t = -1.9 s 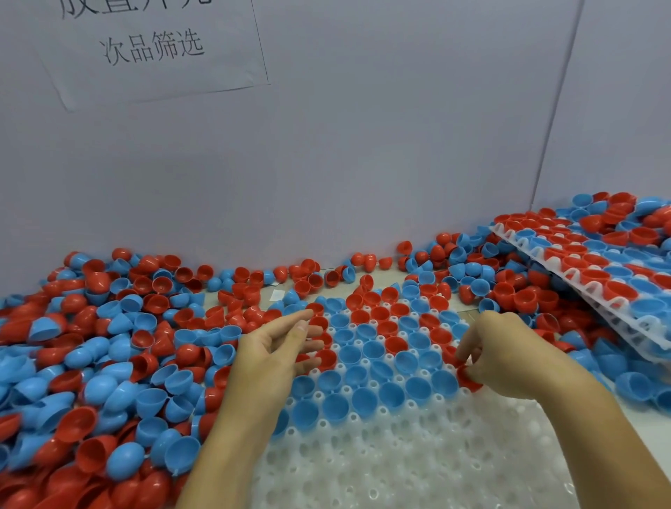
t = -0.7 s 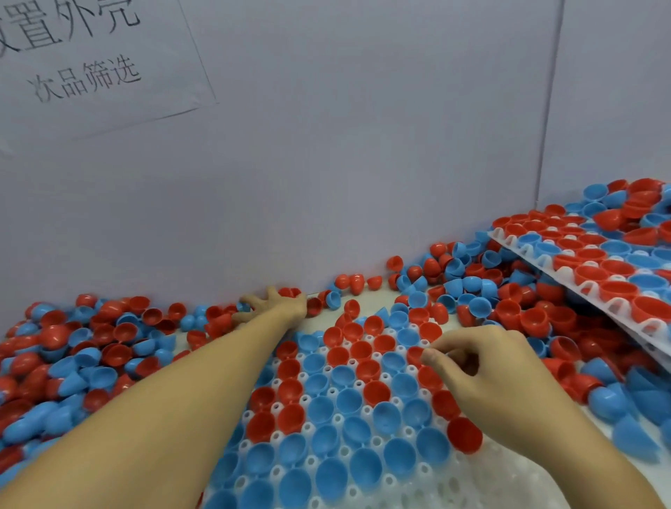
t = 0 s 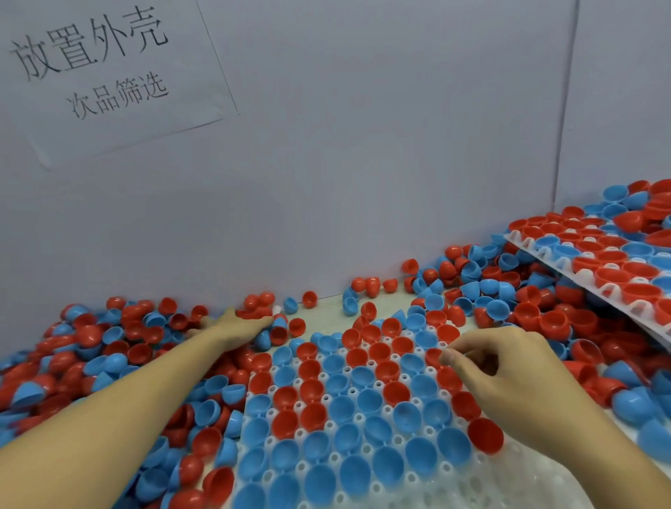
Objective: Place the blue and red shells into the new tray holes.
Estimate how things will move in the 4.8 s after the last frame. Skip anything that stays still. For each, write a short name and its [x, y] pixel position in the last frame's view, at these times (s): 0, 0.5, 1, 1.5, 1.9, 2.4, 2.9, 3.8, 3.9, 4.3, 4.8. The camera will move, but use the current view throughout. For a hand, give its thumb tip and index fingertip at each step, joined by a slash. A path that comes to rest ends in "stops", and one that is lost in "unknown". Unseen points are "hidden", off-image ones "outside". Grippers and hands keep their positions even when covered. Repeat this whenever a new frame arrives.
handful of red and blue shells: hidden hidden [306, 304] [268, 280] [273, 300] [274, 415] [269, 389] [254, 409] [259, 409] [270, 408] [272, 411]
pair of red shells: hidden hidden hidden hidden hidden hidden hidden [478, 372] [503, 380] [514, 424] [503, 428]
left hand: [275, 314]/[232, 315] [295, 304]/[247, 295] [318, 305]/[305, 292] [273, 275]/[271, 268] [282, 273]/[283, 273] [272, 363]/[273, 345] [284, 376]/[285, 371] [255, 364]/[250, 363] [260, 363]/[256, 361] [267, 364]/[268, 354] [272, 365]/[273, 361]
right hand: [435, 351]/[438, 372] [429, 354]/[428, 366] [428, 357]/[430, 370] [428, 355]/[431, 369] [410, 349]/[404, 365] [308, 386]/[324, 384] [273, 405]/[269, 429] [474, 362]/[467, 363] [502, 373]/[489, 363] [510, 407]/[482, 402] [419, 359]/[404, 354]

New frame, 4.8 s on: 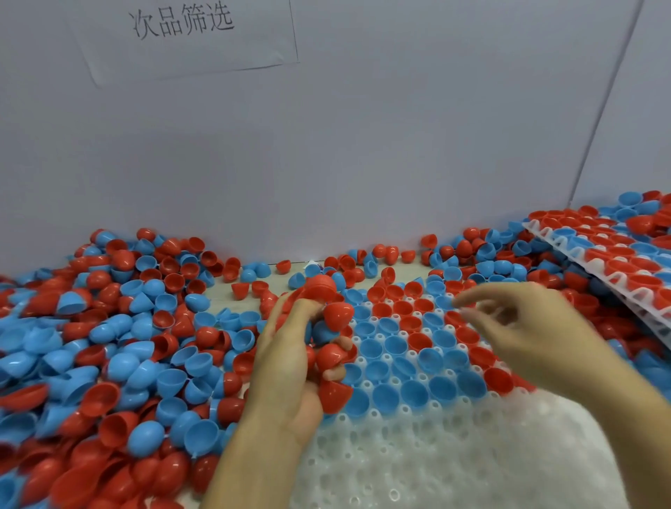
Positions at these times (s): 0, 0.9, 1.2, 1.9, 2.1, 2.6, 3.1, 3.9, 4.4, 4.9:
handful of red and blue shells: [325, 336] [328, 339] [324, 336] [248, 326] [247, 325] [265, 331] [325, 344] [313, 340] [312, 331] [269, 325]
pair of red shells: hidden [368, 306] [352, 309] [314, 375] [294, 444] [288, 475] stops
pair of red shells: hidden hidden hidden hidden hidden hidden [362, 316] [367, 334] [358, 329] [353, 339]
left hand: [329, 297]/[327, 294] [332, 296]/[334, 310] [325, 294]/[325, 291] [246, 281]/[245, 285] [242, 283]/[242, 285] [268, 286]/[265, 296] [365, 320]/[357, 310] [355, 335]/[352, 301] [353, 322]/[344, 288] [308, 306]/[311, 287]
right hand: [455, 310]/[443, 304] [378, 297]/[367, 299] [351, 303]/[347, 303] [309, 370]/[314, 380] [289, 432]/[300, 445] [276, 460]/[280, 443] [365, 308]/[353, 298] [365, 331]/[360, 342] [363, 299]/[355, 331] [350, 328]/[348, 335]

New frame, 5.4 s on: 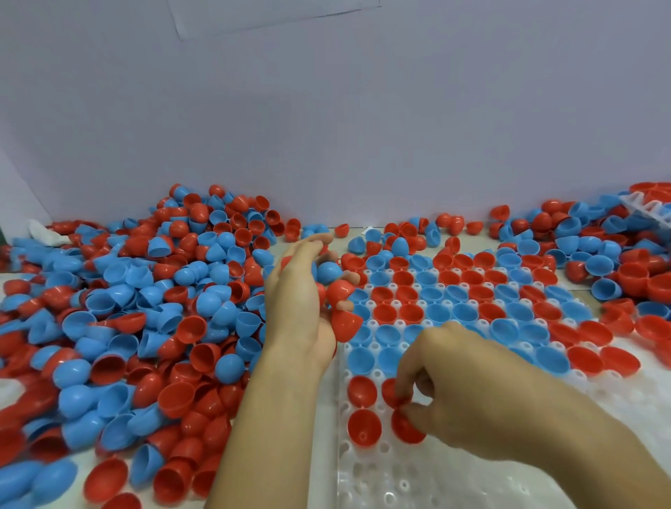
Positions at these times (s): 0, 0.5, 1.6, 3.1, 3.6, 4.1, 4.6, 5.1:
handful of red and blue shells: [333, 292] [355, 297] [379, 296] [393, 301] [392, 292] [382, 290] [386, 297] [427, 300]
pair of red shells: [343, 313] [365, 315] [391, 323] [433, 412] stops
pair of blue shells: hidden hidden hidden [416, 289] [436, 274] [458, 308] [468, 418] [461, 406]
left hand: [326, 241]/[338, 236] [357, 269]/[355, 240] [382, 263]/[389, 236] [407, 263]/[420, 264] [419, 271]/[426, 275] [415, 262]/[420, 289] [385, 279]/[395, 282] [438, 271]/[446, 273]
right hand: [389, 398]/[388, 387] [411, 300]/[398, 308] [389, 324]/[394, 306] [414, 292]/[418, 270] [457, 257]/[457, 245] [450, 301]/[460, 310] [452, 419]/[449, 400] [429, 306]/[432, 274]

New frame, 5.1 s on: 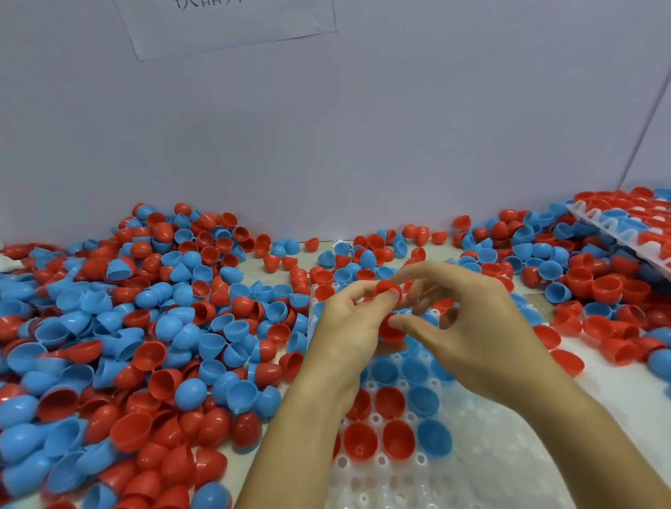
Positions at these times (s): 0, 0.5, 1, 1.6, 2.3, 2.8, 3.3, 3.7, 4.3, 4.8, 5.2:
pair of red shells: hidden [416, 321] [462, 426] [456, 414] stops
handful of red and blue shells: hidden hidden hidden hidden hidden hidden hidden [351, 241] [355, 218] [348, 245] [348, 316]
pair of blue shells: hidden hidden hidden hidden hidden hidden hidden hidden hidden [370, 231] [378, 292]
left hand: [396, 284]/[405, 285] [405, 296]/[418, 286] [359, 281]/[372, 278] [346, 255]/[362, 251] [336, 248]/[336, 226] [436, 259]/[421, 229] [373, 221]/[361, 211] [388, 251]/[346, 230] [362, 209]/[354, 211] [367, 217]/[374, 239] [353, 281]/[355, 299]
right hand: [387, 319]/[387, 288] [414, 318]/[403, 313] [461, 413]/[451, 413] [449, 405]/[435, 407] [443, 351]/[438, 359] [431, 341]/[422, 344] [431, 335]/[421, 335] [428, 340]/[419, 338] [434, 335]/[422, 333] [431, 293]/[419, 275] [385, 315]/[372, 274]

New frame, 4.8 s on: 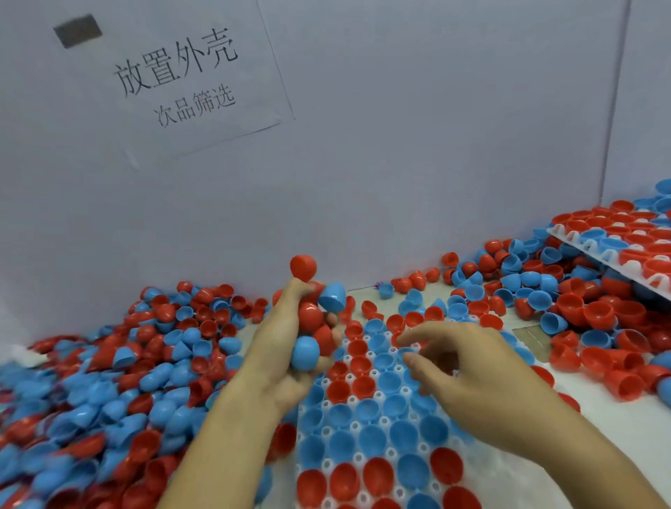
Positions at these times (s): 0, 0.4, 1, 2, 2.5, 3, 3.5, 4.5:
handful of red and blue shells: [312, 315] [316, 387] [321, 388] [314, 397] [318, 388] [371, 391] [372, 397] [416, 423]
pair of blue shells: [332, 298] [317, 380] [329, 399] [340, 410] [468, 440] outside outside outside
left hand: [327, 286]/[338, 305] [321, 349]/[318, 372] [326, 354]/[338, 362] [312, 354]/[322, 373] [323, 344]/[332, 359] [374, 337]/[390, 355] [374, 355]/[382, 359] [440, 356]/[443, 356]
right hand: [396, 353]/[385, 335] [336, 391]/[327, 347] [367, 344]/[357, 343] [371, 367]/[352, 353] [451, 386]/[447, 383] [485, 463]/[475, 453] [476, 468]/[466, 456] [466, 324]/[449, 317]

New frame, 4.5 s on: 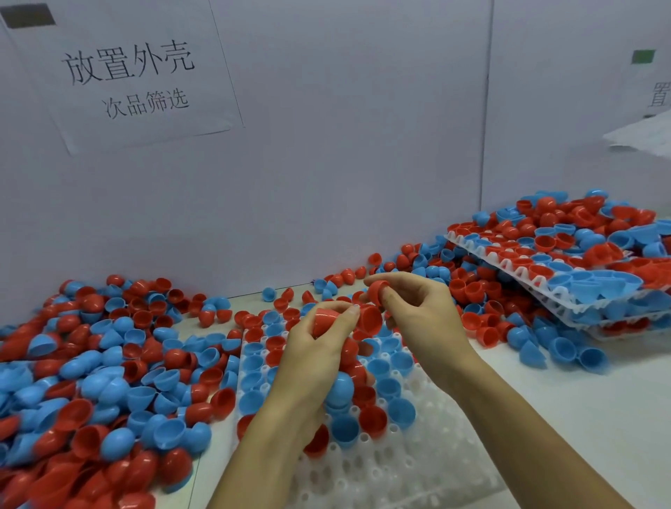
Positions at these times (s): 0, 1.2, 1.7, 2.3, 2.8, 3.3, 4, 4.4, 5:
handful of red and blue shells: [340, 352] [321, 350] [302, 337] [323, 344] [334, 339] [323, 330] [329, 334] [348, 334] [338, 352]
pair of red shells: [372, 310] [428, 393] [419, 402] stops
pair of red shells: hidden hidden hidden hidden hidden hidden [358, 308] [394, 316] [449, 391]
left hand: [358, 300]/[360, 300] [328, 294]/[328, 299] [299, 299]/[316, 308] [327, 306]/[335, 312] [340, 290]/[371, 312] [342, 291]/[348, 300] [354, 302]/[348, 297] [384, 313]/[373, 308] [332, 313]/[350, 310]
right hand: [378, 281]/[365, 275] [419, 384]/[404, 376] [383, 349]/[368, 335] [336, 339]/[323, 327] [336, 329]/[329, 319] [333, 328]/[330, 308] [373, 292]/[376, 276] [391, 312]/[384, 308] [442, 385]/[426, 377]

